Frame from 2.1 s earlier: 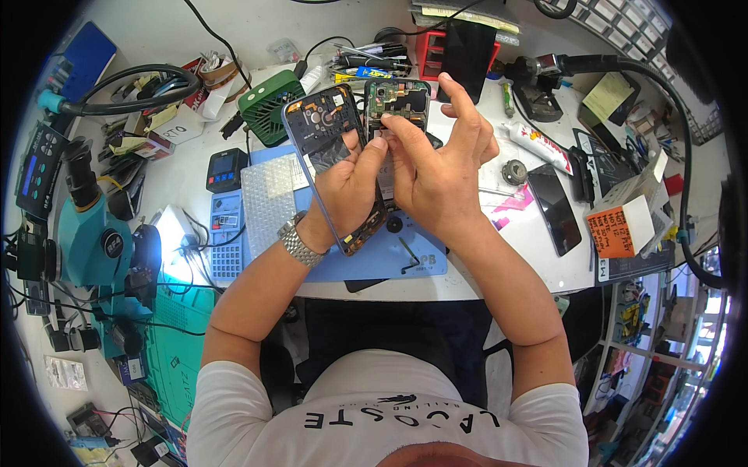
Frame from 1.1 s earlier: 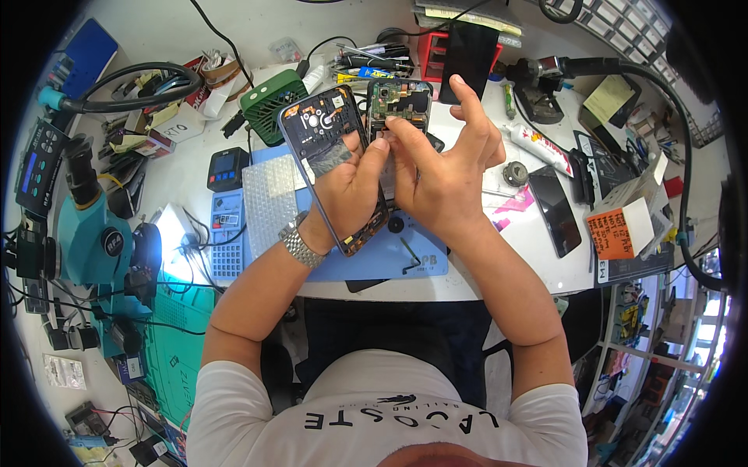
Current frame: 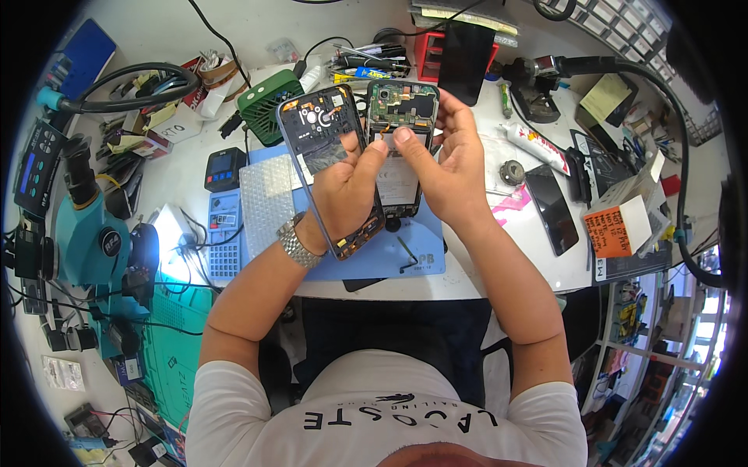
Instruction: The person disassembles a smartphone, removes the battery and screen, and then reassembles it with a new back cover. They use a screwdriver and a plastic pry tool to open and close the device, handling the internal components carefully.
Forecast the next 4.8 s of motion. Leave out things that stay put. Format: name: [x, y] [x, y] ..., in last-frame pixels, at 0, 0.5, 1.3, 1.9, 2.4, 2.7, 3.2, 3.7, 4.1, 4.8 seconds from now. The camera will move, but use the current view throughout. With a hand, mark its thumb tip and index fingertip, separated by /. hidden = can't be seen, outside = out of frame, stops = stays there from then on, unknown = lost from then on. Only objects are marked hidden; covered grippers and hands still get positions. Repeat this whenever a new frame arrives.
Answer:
smartphone body with screen and battery: [400, 149] [404, 152] [411, 164] [338, 107] [325, 108] [323, 109] [320, 116] [382, 146] [387, 148] [404, 156]
black phone midframe with blue rim: [333, 169] [336, 175] [355, 184] [292, 147] [323, 107] [321, 108] [319, 115] [382, 146] [387, 148] [404, 153]
left hand: [379, 144]/[395, 134] [390, 156]/[402, 137] [398, 163]/[411, 152] [319, 108]/[330, 107] [287, 105]/[310, 89] [274, 105]/[306, 94] [272, 110]/[300, 104] [348, 125]/[360, 130] [360, 136]/[363, 135] [395, 166]/[389, 156]
right hand: [398, 134]/[426, 97] [397, 135]/[408, 108] [405, 135]/[415, 112] [341, 223]/[350, 197] [388, 143]/[386, 149] [388, 141]/[391, 144] [375, 154]/[375, 155] [419, 117]/[420, 102] [434, 118]/[428, 112] [399, 145]/[406, 143]

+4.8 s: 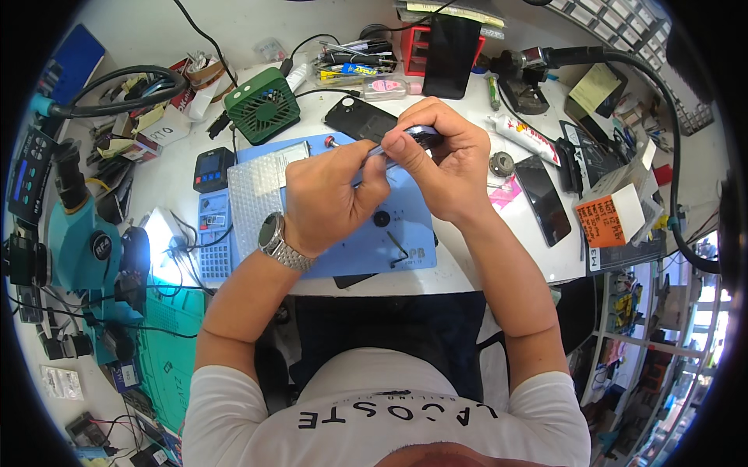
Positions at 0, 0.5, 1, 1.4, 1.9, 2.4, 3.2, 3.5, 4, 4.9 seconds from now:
smartphone body with screen and battery: [392, 148] [407, 109] [389, 167] [397, 181] [390, 164] [407, 154] [409, 136] [421, 117] [321, 124] [310, 119]
black phone midframe with blue rim: [392, 146] [407, 107] [389, 167] [397, 181] [390, 164] [407, 154] [409, 134] [421, 117] hidden hidden
left hand: [383, 159]/[377, 149] [335, 126]/[341, 118] [358, 137]/[351, 135] [338, 129]/[361, 134] [340, 128]/[366, 133] [384, 166]/[381, 154] [370, 141]/[353, 156] [320, 97]/[362, 110] [328, 115]/[327, 88] [319, 101]/[335, 85]
right hand: [386, 138]/[393, 136] [492, 75]/[461, 67] [394, 128]/[386, 106] [403, 106]/[391, 113] [426, 93]/[409, 88] [377, 154]/[388, 145] [494, 69]/[442, 69] [458, 134]/[472, 103] [358, 154]/[368, 127] [394, 112]/[389, 116]

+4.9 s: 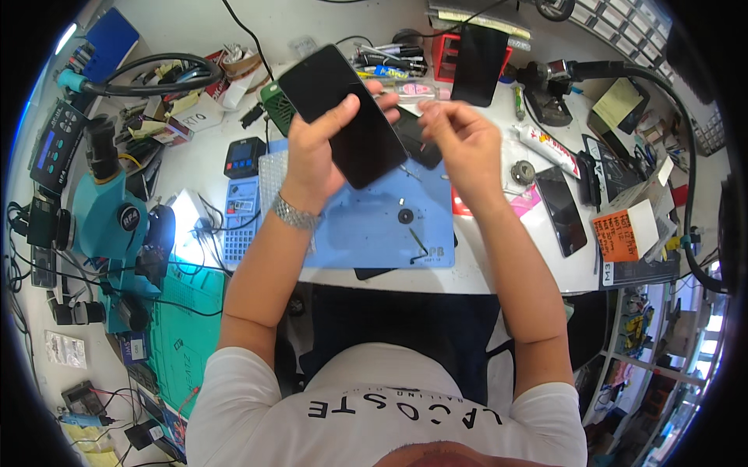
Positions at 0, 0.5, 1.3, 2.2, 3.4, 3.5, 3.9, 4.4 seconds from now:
smartphone body with screen and battery: [344, 117] [344, 123] [353, 132] [384, 175] [392, 161] [392, 161] [389, 163] [381, 178]
small SIM card tray: hidden hidden hidden [406, 143] [422, 121] [422, 122] [419, 126] [435, 116]
left hand: [354, 101]/[369, 86] [346, 110]/[366, 90] [367, 121]/[360, 90] [389, 131]/[398, 137] [408, 148]/[407, 144] [409, 149]/[407, 145] [406, 148]/[404, 144] [398, 181]/[404, 176]
right hand: [423, 116]/[418, 120] [414, 157]/[414, 151] [426, 152]/[420, 140] [427, 152]/[423, 139] [418, 137]/[434, 118] [416, 137]/[432, 118] [414, 138]/[427, 114] [427, 131]/[434, 103]

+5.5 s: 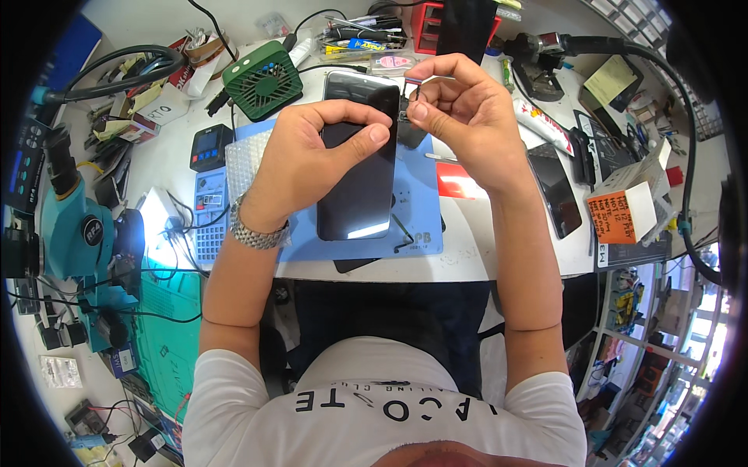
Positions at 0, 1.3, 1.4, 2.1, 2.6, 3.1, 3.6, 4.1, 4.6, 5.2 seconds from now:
smartphone body with screen and battery: [358, 158] [361, 147] [361, 146] [363, 147] [357, 141] [367, 133] [366, 136] [359, 147] [378, 170] [376, 175]
small SIM card tray: [409, 97] [393, 99] [395, 100] [381, 94] [370, 85] [388, 96] [391, 98] [388, 107] [362, 147] [366, 153]
left hand: [387, 141]/[384, 132] [383, 125]/[378, 123] [385, 125]/[381, 124] [375, 118]/[377, 116] [368, 108]/[369, 105] [378, 122]/[376, 113] [382, 123]/[379, 118] [375, 135]/[375, 130] [337, 208]/[360, 205] [341, 204]/[362, 202]
right hand: [409, 108]/[410, 78] [399, 119]/[406, 78] [398, 121]/[406, 79] [401, 116]/[395, 106] [407, 101]/[408, 88] [392, 116]/[403, 105] [395, 119]/[409, 102] [396, 118]/[402, 95] [386, 153]/[366, 137] [397, 154]/[377, 146]

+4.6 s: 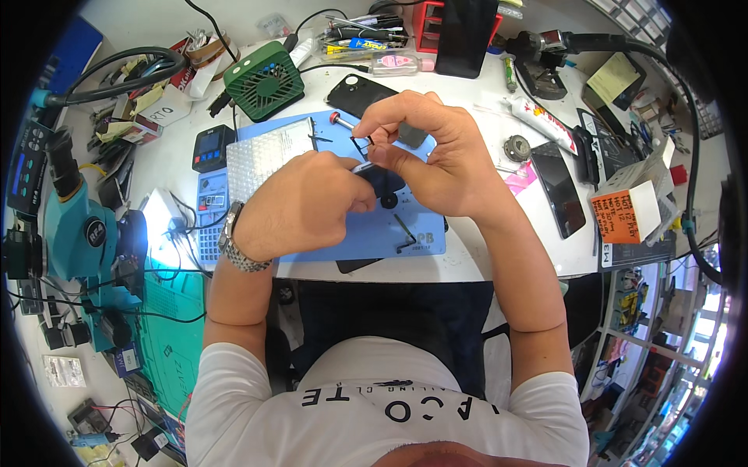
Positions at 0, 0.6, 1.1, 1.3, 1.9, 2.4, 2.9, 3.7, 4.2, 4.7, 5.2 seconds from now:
smartphone body with screen and battery: [380, 170] [378, 175] [345, 154] [286, 121] [248, 119] [314, 123] [325, 110] [309, 110] [318, 107] [319, 110] [326, 112]
black phone midframe with blue rim: hidden hidden hidden [304, 122] [248, 119] [314, 123] [312, 118] [309, 110] [318, 107] [319, 110] [326, 112]
blue phone back cover with black inside: [372, 104] [372, 104] [372, 104] [384, 107] [403, 61] [319, 95] [308, 104] [406, 94] [399, 99] [399, 99] [413, 60]
left hand: [339, 208]/[362, 205] [343, 205]/[364, 202] [342, 173]/[353, 169] [265, 100]/[276, 84] [194, 85]/[285, 66] [269, 87]/[315, 59] [273, 81]/[329, 51] [262, 73]/[321, 60] [268, 69]/[330, 50] [265, 70]/[332, 51] [274, 78]/[329, 66]
right hand: [387, 153]/[366, 137] [398, 154]/[377, 147] [396, 117]/[399, 105] [398, 127]/[418, 90] [419, 72]/[425, 65] [365, 147]/[338, 98] [351, 194]/[317, 123] [460, 96]/[471, 75] [400, 192]/[387, 187] [407, 144]/[409, 129] [424, 85]/[428, 65]

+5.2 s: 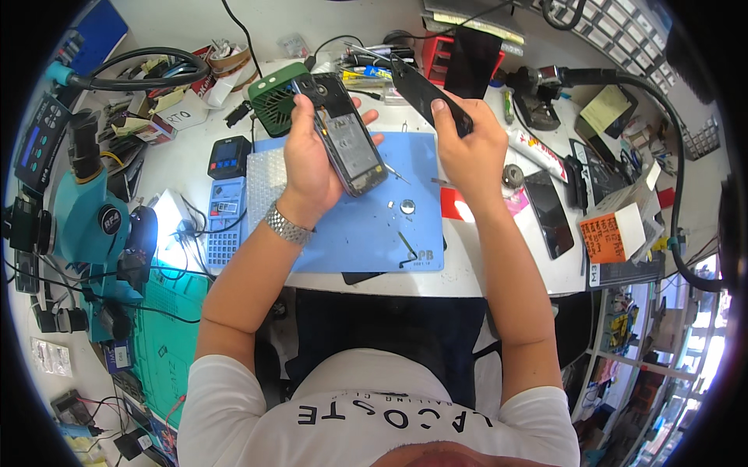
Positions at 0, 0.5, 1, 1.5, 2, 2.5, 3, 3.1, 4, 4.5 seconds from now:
smartphone body with screen and battery: [341, 134] [355, 139] [371, 153] [389, 173] [385, 184] [383, 184] [333, 142] [315, 136] [253, 116] [276, 118]
blue phone back cover with black inside: [425, 95] [352, 136] [370, 151] [392, 170] [389, 181] [388, 180] [342, 143] [322, 136] [258, 116] [284, 122]
left hand: [297, 98]/[347, 92] [306, 101]/[364, 90] [322, 96]/[388, 99] [364, 109]/[420, 135] [383, 121]/[402, 125] [379, 125]/[398, 128] [347, 109]/[327, 90] [314, 91]/[301, 82] [241, 82]/[247, 74] [271, 80]/[264, 72]
right hand: [431, 116]/[436, 98] [348, 215]/[338, 145] [384, 144]/[388, 107] [409, 127]/[408, 106] [409, 132]/[405, 109] [415, 137]/[412, 115] [379, 143]/[378, 130] [375, 148]/[375, 141] [414, 120]/[413, 119] [489, 246]/[498, 227]

